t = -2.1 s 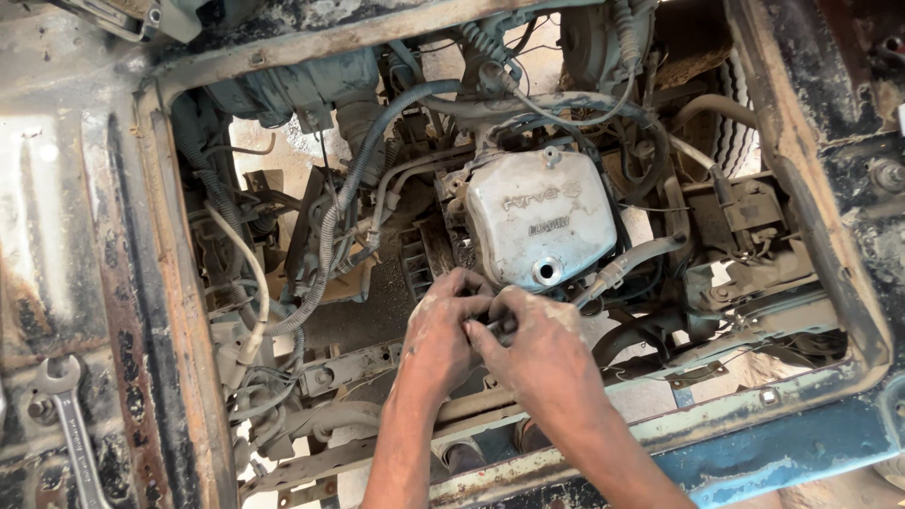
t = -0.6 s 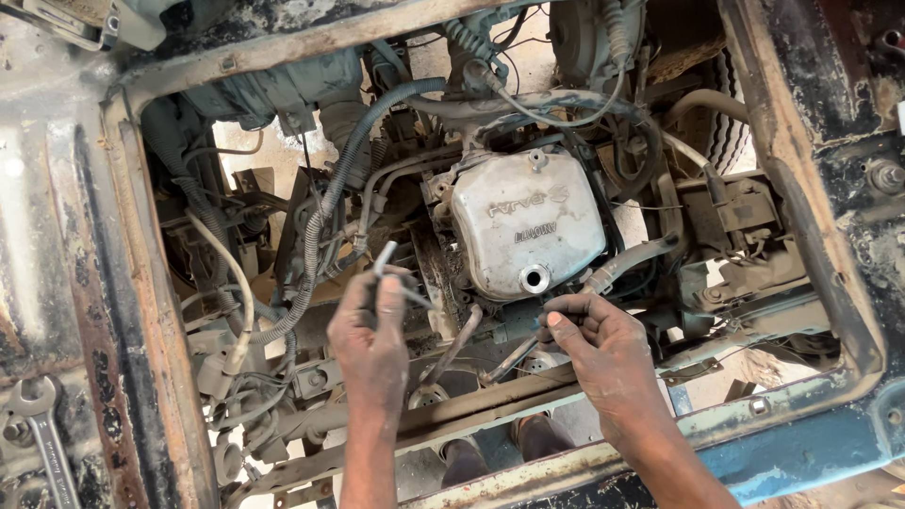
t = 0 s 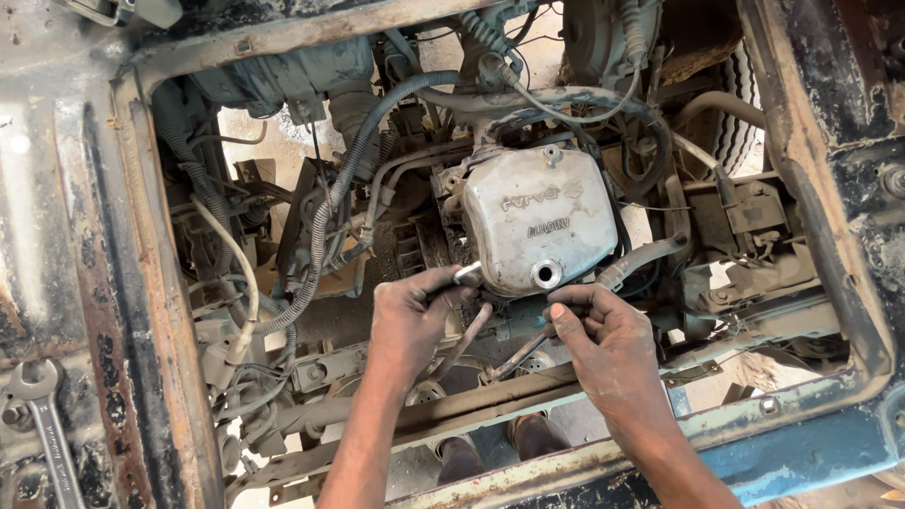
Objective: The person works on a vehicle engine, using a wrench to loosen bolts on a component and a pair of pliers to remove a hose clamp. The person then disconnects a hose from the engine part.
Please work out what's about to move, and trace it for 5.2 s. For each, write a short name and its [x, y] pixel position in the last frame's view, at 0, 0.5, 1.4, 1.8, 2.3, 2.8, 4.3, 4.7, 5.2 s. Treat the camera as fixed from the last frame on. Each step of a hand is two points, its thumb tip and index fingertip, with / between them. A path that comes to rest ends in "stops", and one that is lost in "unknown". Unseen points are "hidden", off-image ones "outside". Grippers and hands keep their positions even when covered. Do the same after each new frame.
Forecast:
L-shaped metal hex key: [464, 273] [482, 283] [480, 283] [479, 282] [476, 290] [462, 255] [473, 291] [473, 287] [473, 283]
left hand: [454, 292]/[464, 271] [457, 297]/[475, 272] [469, 304]/[483, 284] [468, 301]/[481, 275] [470, 286]/[471, 272] [471, 290]/[472, 270] [462, 298]/[471, 279] [465, 299]/[467, 278] [472, 304]/[478, 281]
right hand: [553, 312]/[550, 303] [495, 278]/[504, 272] [466, 309]/[456, 298] [496, 284]/[481, 267] [470, 291]/[457, 270] [484, 268]/[478, 255] [475, 291]/[466, 265] [453, 316]/[435, 290] [480, 297]/[470, 280]

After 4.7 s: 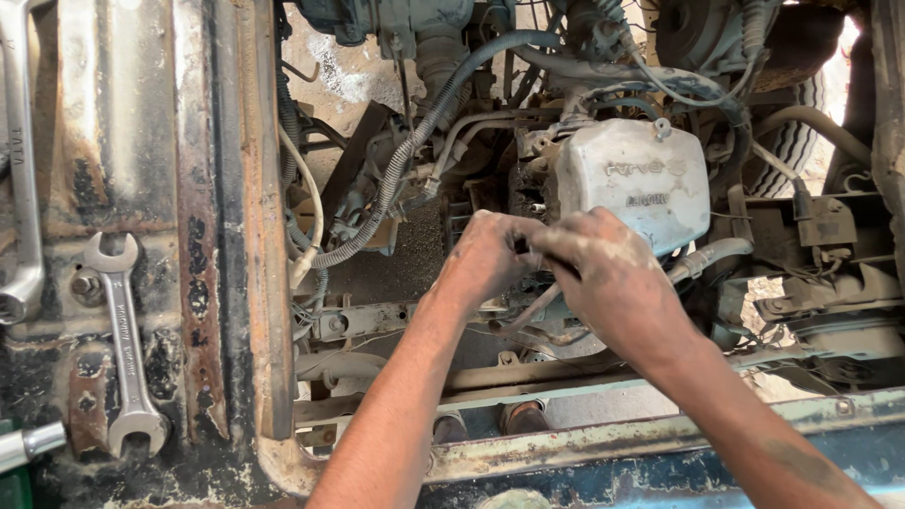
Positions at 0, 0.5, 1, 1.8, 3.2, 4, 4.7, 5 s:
L-shaped metal hex key: [564, 250] [564, 246] [578, 237] [536, 238] [663, 279] [678, 311] [673, 313] [671, 312]
left hand: [547, 262]/[550, 242] [555, 268]/[563, 247] [555, 263]/[566, 244] [527, 261]/[533, 253] [522, 264]/[556, 254] [523, 271]/[552, 254] [515, 265]/[554, 251] [533, 263]/[533, 253]
right hand: [547, 273]/[531, 244] [579, 258]/[566, 241] [617, 276]/[585, 241] [554, 267]/[551, 238] [685, 275]/[685, 268] [696, 309]/[699, 304] [689, 309]/[690, 308] [688, 308]/[691, 305]

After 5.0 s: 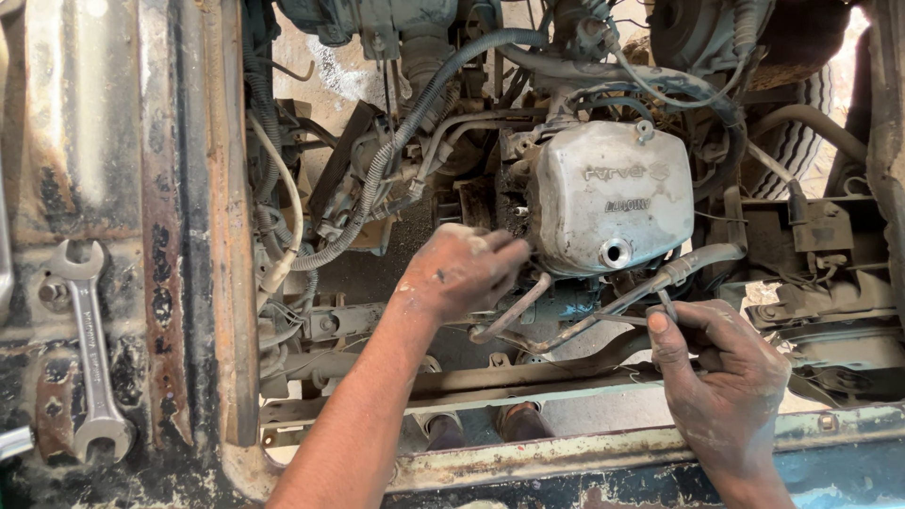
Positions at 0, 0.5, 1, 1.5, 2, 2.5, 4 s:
L-shaped metal hex key: [639, 321] [626, 293] [543, 251] [524, 253] [519, 236] [544, 255] hidden
left hand: [509, 267]/[510, 256] [514, 248]/[505, 245] [511, 271]/[505, 257] [511, 269]/[506, 254] [510, 266]/[523, 248] [527, 268]/[530, 245] [527, 264]/[530, 234]
right hand: [656, 317]/[661, 314] [646, 309]/[652, 294] [554, 253]/[554, 233] [535, 254]/[537, 238] [515, 252]/[525, 228] [558, 279]/[561, 249] [543, 267]/[549, 238]

